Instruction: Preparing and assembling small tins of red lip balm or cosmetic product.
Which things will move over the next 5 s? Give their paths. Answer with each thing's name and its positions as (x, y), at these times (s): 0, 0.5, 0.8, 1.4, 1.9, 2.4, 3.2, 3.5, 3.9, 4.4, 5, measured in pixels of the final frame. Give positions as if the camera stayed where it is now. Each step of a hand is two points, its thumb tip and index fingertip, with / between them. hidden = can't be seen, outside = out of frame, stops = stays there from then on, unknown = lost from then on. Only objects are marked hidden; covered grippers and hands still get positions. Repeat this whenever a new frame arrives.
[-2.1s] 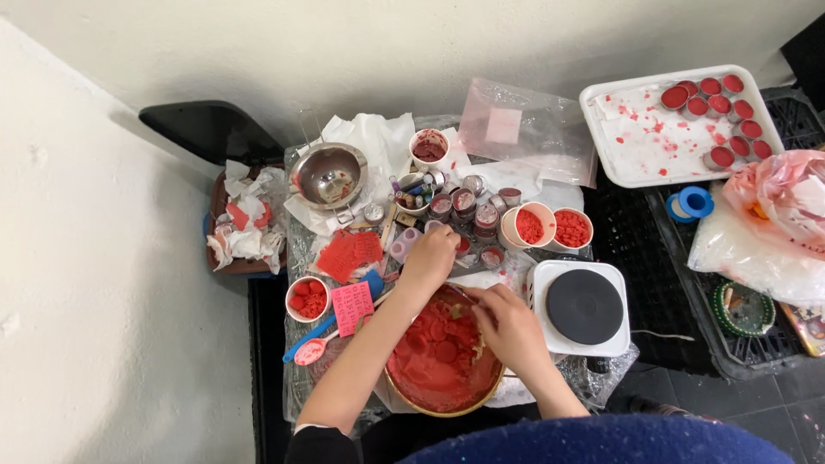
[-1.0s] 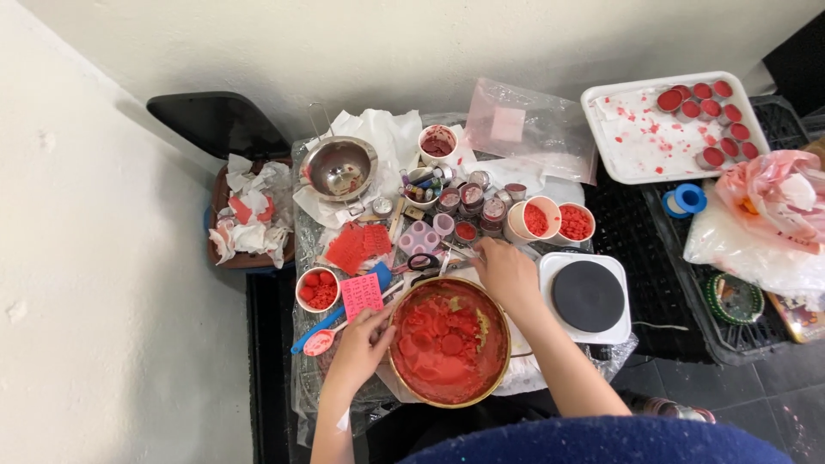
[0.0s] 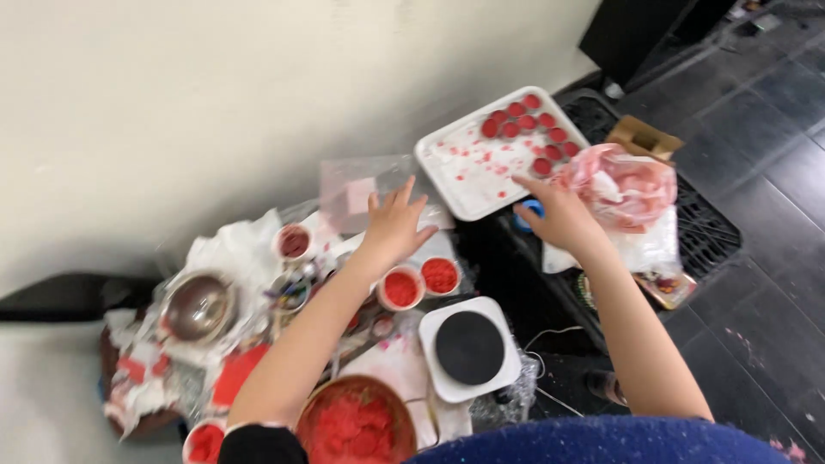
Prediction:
small metal tin of red balm: (490, 128) (398, 153) (405, 141) (432, 185) (383, 276) (401, 301) (392, 293) (393, 297) (398, 316) (415, 315) (413, 324)
small metal tin of red balm: (511, 130) (450, 144) (420, 151) (396, 213) (368, 285) hidden hidden hidden hidden (383, 295) (383, 295)
small metal tin of red balm: (541, 166) (516, 175) (501, 180) (473, 190) (447, 259) (454, 245) (460, 250) stops
small metal tin of red balm: (553, 152) (523, 170) (507, 181) (476, 199) (449, 267) hidden hidden hidden hidden hidden hidden
left hand: (433, 230)/(422, 197) (417, 173)/(418, 142) (416, 168)/(415, 155) (425, 182)/(423, 183) (377, 280)/(370, 276) (402, 306)/(397, 302) (400, 294)/(390, 279) (398, 294)/(386, 285) (386, 303)/(402, 292) (412, 321)/(417, 294) (412, 329)/(404, 297)
right hand: (514, 217)/(514, 184) (444, 189)/(454, 162) (447, 187)/(452, 173) (476, 183)/(476, 176) (437, 271)/(431, 254) (461, 268)/(453, 256) (493, 273)/(487, 270) (487, 282)/(495, 270) (476, 308)/(472, 291) (448, 313)/(441, 290) (437, 322)/(433, 320)

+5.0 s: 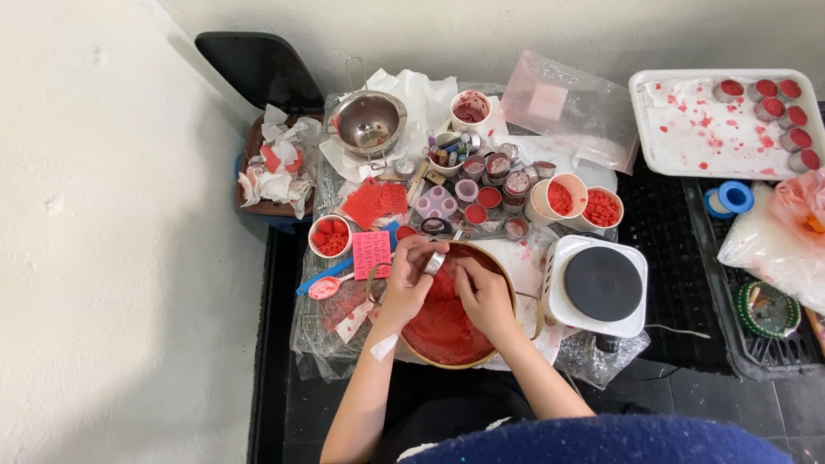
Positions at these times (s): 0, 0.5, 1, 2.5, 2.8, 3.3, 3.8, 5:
left hand: (431, 276)/(428, 241) (434, 278)/(437, 248) (433, 278)/(435, 250) (433, 266)/(440, 249) (440, 269)/(445, 255) (437, 268)/(443, 262) (415, 260)/(428, 256) (448, 278)/(430, 234)
right hand: (458, 270)/(454, 268) (457, 272)/(453, 265) (453, 277)/(454, 274) (460, 268)/(460, 260) (460, 273)/(456, 263) (462, 270)/(458, 260) (443, 286)/(439, 276) (459, 275)/(457, 268)

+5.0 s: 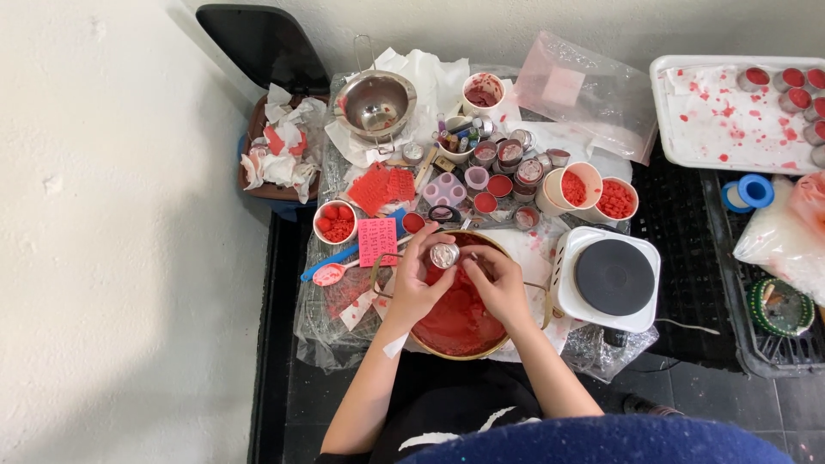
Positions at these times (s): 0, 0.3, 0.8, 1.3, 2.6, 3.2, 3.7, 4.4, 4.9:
left hand: (455, 269)/(437, 223) (456, 271)/(422, 211) (450, 272)/(413, 216) (456, 278)/(437, 225) (458, 276)/(455, 253) (454, 269)/(454, 253) (453, 272)/(454, 253) (446, 263)/(441, 249) (445, 263)/(441, 247)

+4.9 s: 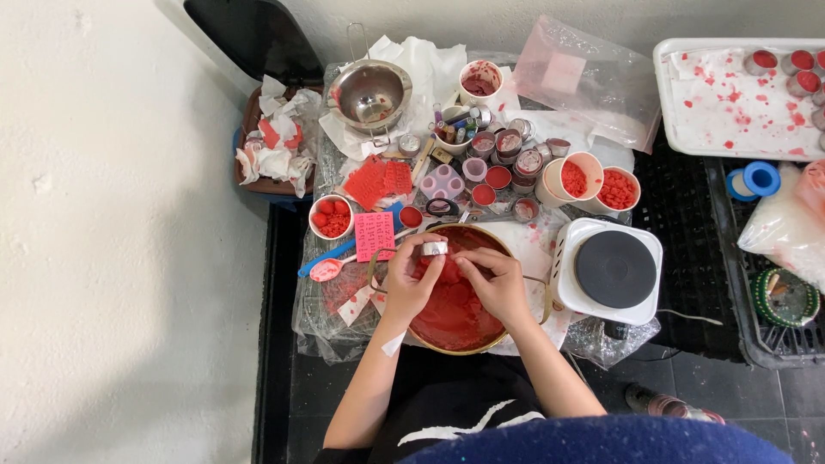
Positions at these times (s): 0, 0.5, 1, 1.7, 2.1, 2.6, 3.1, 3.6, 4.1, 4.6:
small metal tin of red balm: (434, 247) (455, 275) (542, 250) (628, 265) stops
small metal tin of red balm: (410, 217) (410, 217) (419, 221) (432, 226) (432, 246) (429, 247) (440, 257) (441, 258) (440, 254) (444, 260)
left hand: (442, 256)/(439, 240) (452, 286)/(457, 259) (416, 235)/(421, 214) (436, 246)/(426, 218) (434, 262)/(428, 230) (420, 247)/(432, 232) (440, 250)/(441, 246) (447, 275)/(454, 248) (448, 268)/(453, 246) (447, 265)/(456, 253)
right hand: (460, 263)/(457, 257) (477, 258)/(478, 263) (537, 270)/(548, 257) (539, 271)/(535, 258) (467, 259)/(460, 244) (466, 262)/(462, 253) (464, 265)/(459, 255) (464, 264)/(459, 255) (461, 271)/(456, 264) (466, 264)/(464, 256)

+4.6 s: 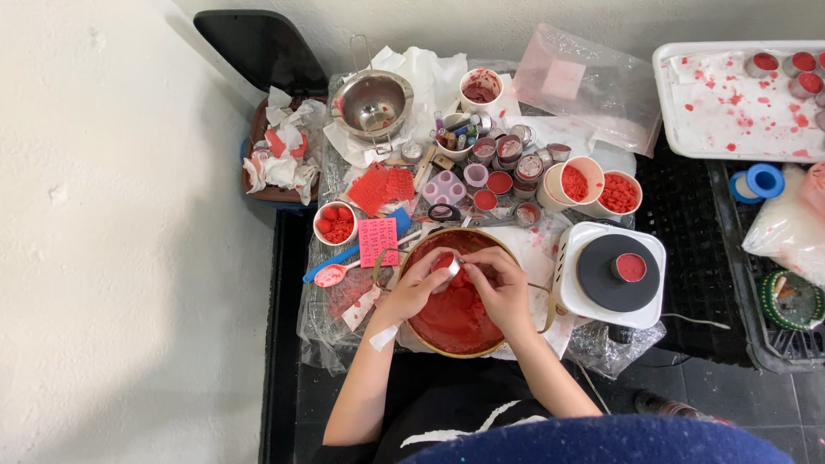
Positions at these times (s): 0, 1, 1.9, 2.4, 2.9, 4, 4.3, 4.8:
small metal tin of red balm: (446, 264) (445, 265) (446, 263) (442, 257) (447, 249) (431, 248) (434, 253) (438, 268)
left hand: (449, 269)/(458, 257) (452, 273)/(457, 261) (447, 268)/(458, 259) (447, 266)/(453, 244) (445, 261)/(446, 226) (410, 238)/(438, 239) (415, 243)/(439, 242) (422, 247)/(443, 252)

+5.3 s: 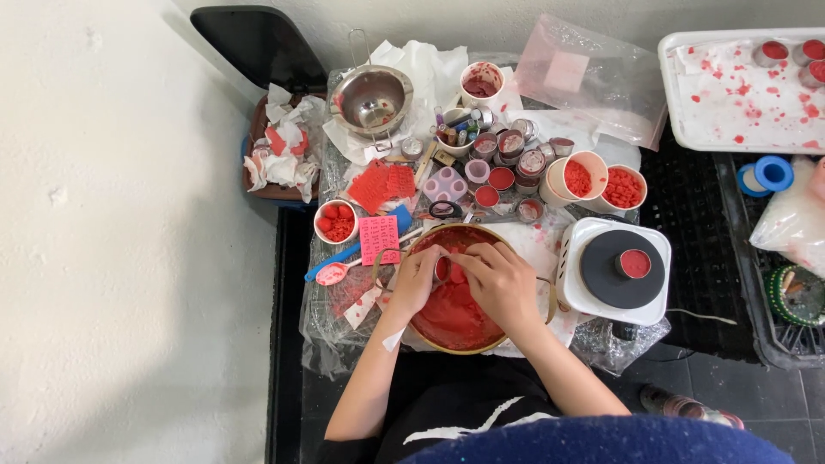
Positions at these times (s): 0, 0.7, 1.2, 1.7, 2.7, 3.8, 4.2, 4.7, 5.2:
left hand: (433, 247)/(448, 260) (431, 250)/(444, 258) (434, 251)/(432, 276) (433, 251)/(433, 278) (436, 254)/(445, 272) (443, 258)/(447, 260) (421, 251)/(431, 242) (423, 249)/(436, 240) (454, 269)/(454, 244)
right hand: (464, 266)/(454, 258) (465, 269)/(456, 258) (464, 269)/(459, 261) (463, 270)/(456, 261) (461, 274)/(457, 265) (460, 290)/(457, 287) (465, 279)/(464, 275) (464, 272)/(465, 268) (476, 263)/(477, 257)

